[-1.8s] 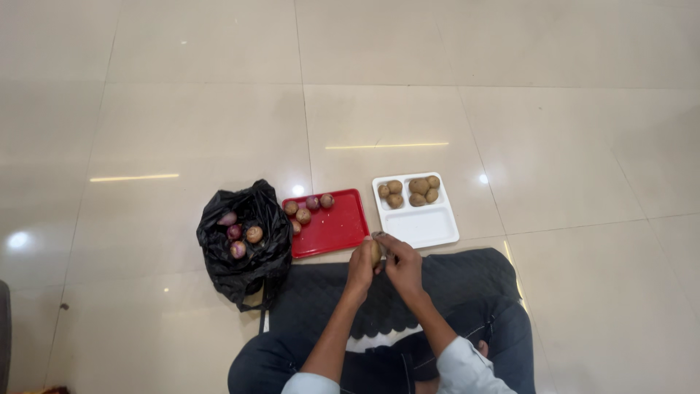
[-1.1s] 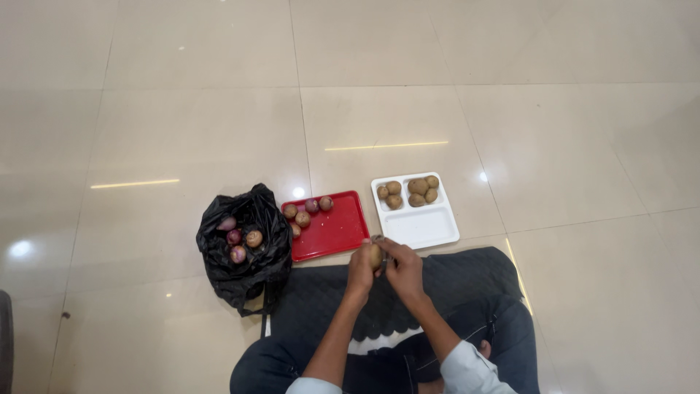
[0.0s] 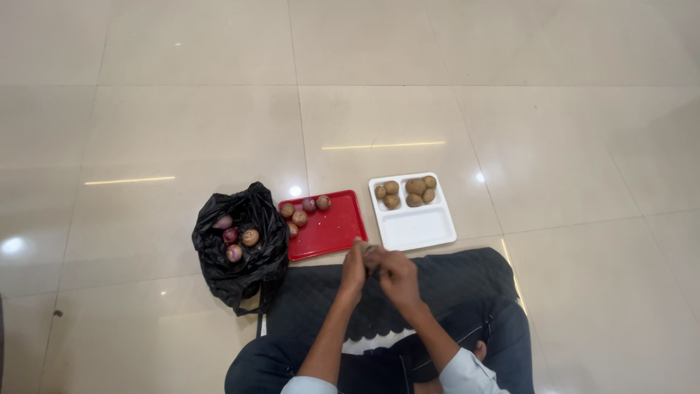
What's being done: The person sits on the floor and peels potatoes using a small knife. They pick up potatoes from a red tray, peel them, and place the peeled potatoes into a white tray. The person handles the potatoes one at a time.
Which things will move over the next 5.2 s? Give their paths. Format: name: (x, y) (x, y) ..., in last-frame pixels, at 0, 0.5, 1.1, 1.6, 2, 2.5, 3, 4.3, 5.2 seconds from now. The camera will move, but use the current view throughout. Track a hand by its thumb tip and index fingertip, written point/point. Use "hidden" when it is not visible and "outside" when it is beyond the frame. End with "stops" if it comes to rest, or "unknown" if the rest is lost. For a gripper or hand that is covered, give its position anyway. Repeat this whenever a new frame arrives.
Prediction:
small grey cloth: (372, 258) (375, 255) (379, 252) (369, 259) (380, 247) (369, 261) (380, 248) stops

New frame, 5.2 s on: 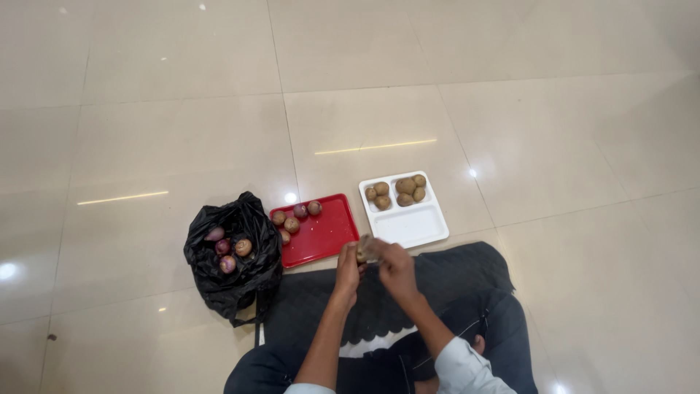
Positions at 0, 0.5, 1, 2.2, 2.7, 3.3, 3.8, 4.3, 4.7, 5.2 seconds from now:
small grey cloth: (370, 248) (364, 260) (366, 251) (355, 255) (372, 244) (371, 252) (359, 254) (371, 250) (358, 259) (372, 254)
right hand: (384, 259)/(368, 242) (381, 269)/(363, 253) (383, 259)/(368, 243) (375, 266)/(359, 247) (380, 260)/(370, 241) (380, 264)/(373, 245) (360, 268)/(362, 257) (376, 259)/(365, 239) (373, 265)/(357, 249) (378, 260)/(367, 243)

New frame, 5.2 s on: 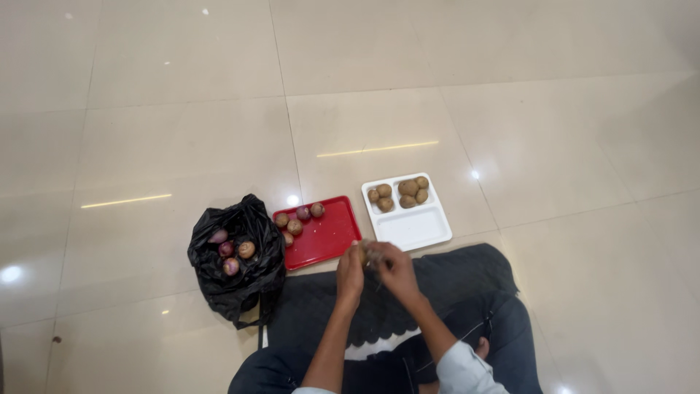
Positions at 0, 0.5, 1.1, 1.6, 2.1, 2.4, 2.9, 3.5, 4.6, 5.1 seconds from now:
small grey cloth: (372, 256) (357, 263) (369, 259) (361, 258) (360, 263) (365, 262) (366, 260) (363, 260) (374, 257) (373, 263)

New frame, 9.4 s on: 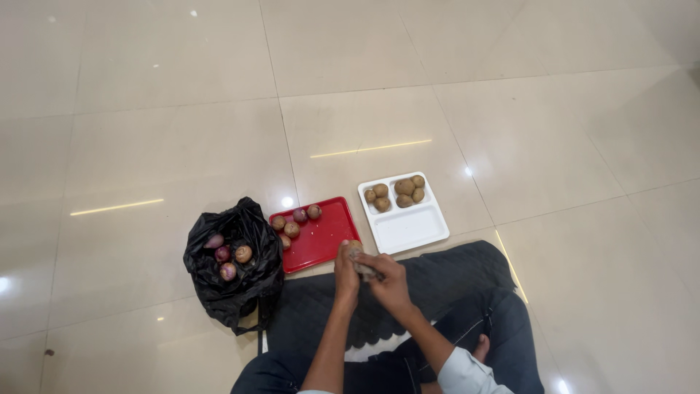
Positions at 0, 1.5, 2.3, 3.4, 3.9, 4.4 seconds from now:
small grey cloth: (362, 265) (367, 263) (365, 265) (375, 257) (371, 264) (349, 263)

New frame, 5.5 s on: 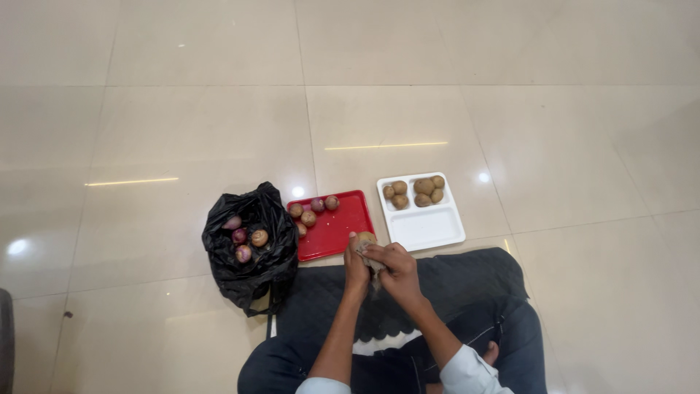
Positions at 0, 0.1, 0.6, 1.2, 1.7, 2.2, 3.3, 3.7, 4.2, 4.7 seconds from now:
small grey cloth: (371, 259) (383, 254) (373, 255) (383, 251) (378, 255) (374, 257) (386, 244) (385, 245) (382, 251) (384, 255)
right hand: (387, 267)/(372, 247) (393, 257)/(381, 236) (387, 264)/(371, 246) (389, 254)/(379, 238) (388, 258)/(376, 241) (382, 266)/(369, 248) (391, 252)/(383, 234) (389, 255)/(383, 236) (393, 257)/(383, 238) (393, 261)/(382, 244)

